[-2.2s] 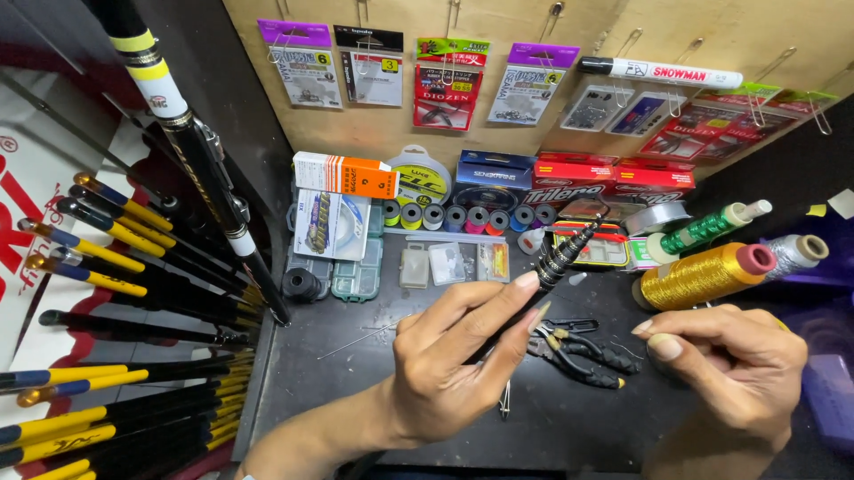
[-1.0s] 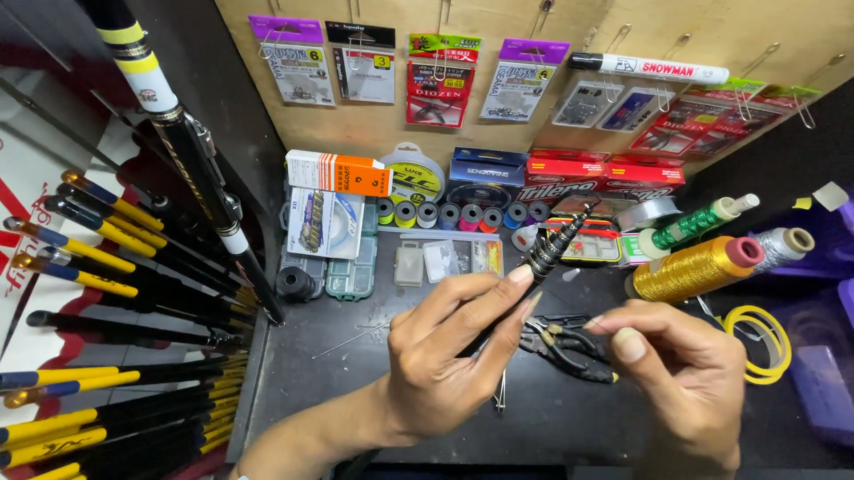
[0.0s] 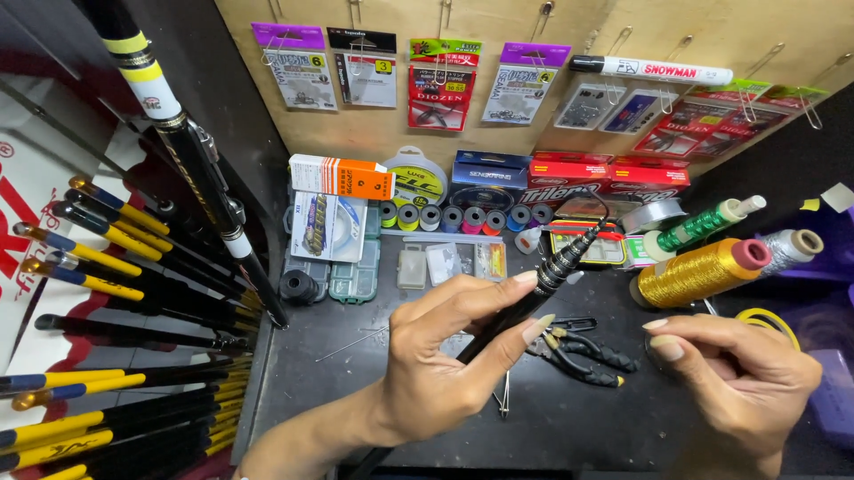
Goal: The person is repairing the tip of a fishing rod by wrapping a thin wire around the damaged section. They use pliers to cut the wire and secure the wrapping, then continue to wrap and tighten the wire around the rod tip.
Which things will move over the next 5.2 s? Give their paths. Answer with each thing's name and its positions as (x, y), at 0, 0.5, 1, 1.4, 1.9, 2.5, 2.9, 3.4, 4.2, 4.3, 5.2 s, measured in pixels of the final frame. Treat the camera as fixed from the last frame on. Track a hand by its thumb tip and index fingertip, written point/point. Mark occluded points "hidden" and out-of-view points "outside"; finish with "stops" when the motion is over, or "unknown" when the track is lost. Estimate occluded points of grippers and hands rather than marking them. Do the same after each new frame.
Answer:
black telescopic fishing rod: (520, 307) (517, 308) (518, 313) (526, 318) (529, 323) (529, 322) (535, 322) (528, 322) (534, 327) (535, 327) (541, 328)
left hand: (538, 325)/(530, 280) (533, 335)/(517, 264) (549, 351)/(519, 300) (542, 345)/(523, 321) (559, 361)/(530, 317) (553, 351)/(526, 323) (546, 347)/(546, 324) (557, 348)/(531, 319) (553, 340)/(533, 292) (552, 338)/(540, 299) (552, 342)/(553, 305)
right hand: (662, 333)/(666, 324) (664, 326)/(669, 319) (658, 330)/(665, 323) (654, 329)/(661, 323) (652, 333)/(659, 326) (653, 336)/(663, 326) (643, 333)/(649, 324) (644, 342)/(652, 330) (638, 332)/(643, 328) (637, 332)/(640, 326) (650, 339)/(653, 333)

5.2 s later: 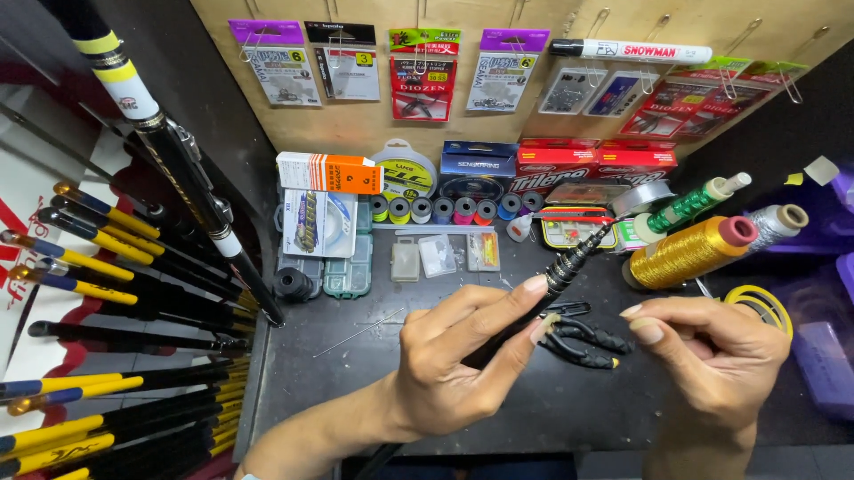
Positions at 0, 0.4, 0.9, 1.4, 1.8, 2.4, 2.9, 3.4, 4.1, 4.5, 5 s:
black telescopic fishing rod: (526, 309) (525, 305) (521, 304) (530, 304) (531, 310) (538, 317) (545, 318) (545, 322) (544, 317) (552, 313) (552, 314)
thin wrapping thread: (611, 315) (624, 324) (631, 319) (629, 319) (629, 320) (622, 323) stops
left hand: (538, 323)/(535, 286) (535, 314)/(533, 280) (539, 324)/(532, 274) (537, 325)/(535, 265) (551, 340)/(523, 316) (560, 344)/(533, 324) (553, 341)/(558, 321) (564, 346)/(564, 323) (558, 327)/(546, 290) (556, 323)/(557, 291) (558, 326)/(555, 293)
right hand: (638, 318)/(641, 311) (655, 332)/(658, 322) (660, 319)/(665, 318) (658, 318)/(663, 315) (659, 319)/(664, 313) (651, 324)/(654, 319) (646, 324)/(650, 321) stops

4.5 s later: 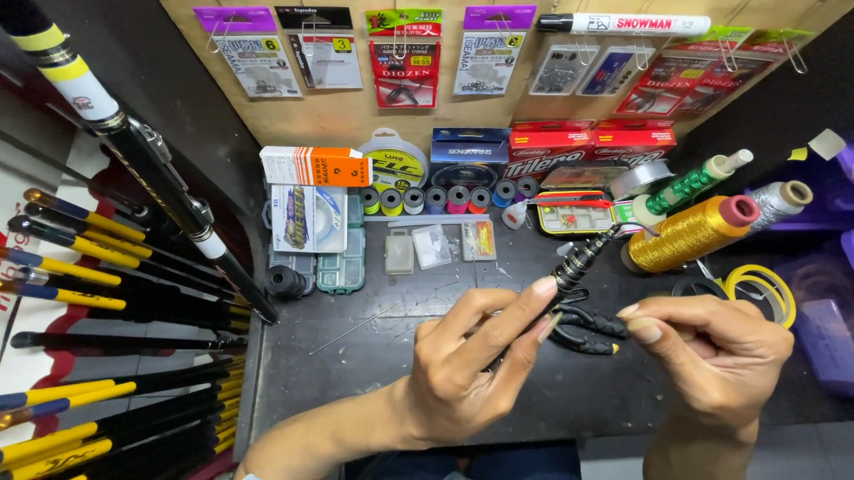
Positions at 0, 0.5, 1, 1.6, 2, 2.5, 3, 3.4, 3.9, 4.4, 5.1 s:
black telescopic fishing rod: (539, 308) (539, 310) (538, 308) (531, 297) (529, 297) (531, 300) (531, 300) (532, 299) (531, 300) (531, 304) (516, 291)
thin wrapping thread: (610, 315) (610, 315) (606, 302) (557, 322) (627, 307) (565, 315) (552, 305) (562, 287) (574, 288) hidden hidden
left hand: (544, 318)/(543, 286) (546, 321)/(540, 288) (539, 321)/(541, 289) (530, 315)/(530, 283) (530, 311)/(531, 282) (533, 312)/(533, 284) (523, 309)/(533, 284) (529, 310)/(533, 282) (526, 308)/(536, 283) (531, 313)/(534, 285) (521, 303)/(523, 274)
right hand: (637, 315)/(639, 311) (639, 317)/(640, 313) (642, 321)/(624, 296) (588, 366)/(539, 336) (699, 323)/(662, 316) (636, 330)/(577, 323) (630, 325)/(528, 307) (594, 293)/(572, 275) (616, 288)/(603, 287) (622, 319)/(626, 225) (604, 295)/(596, 198)

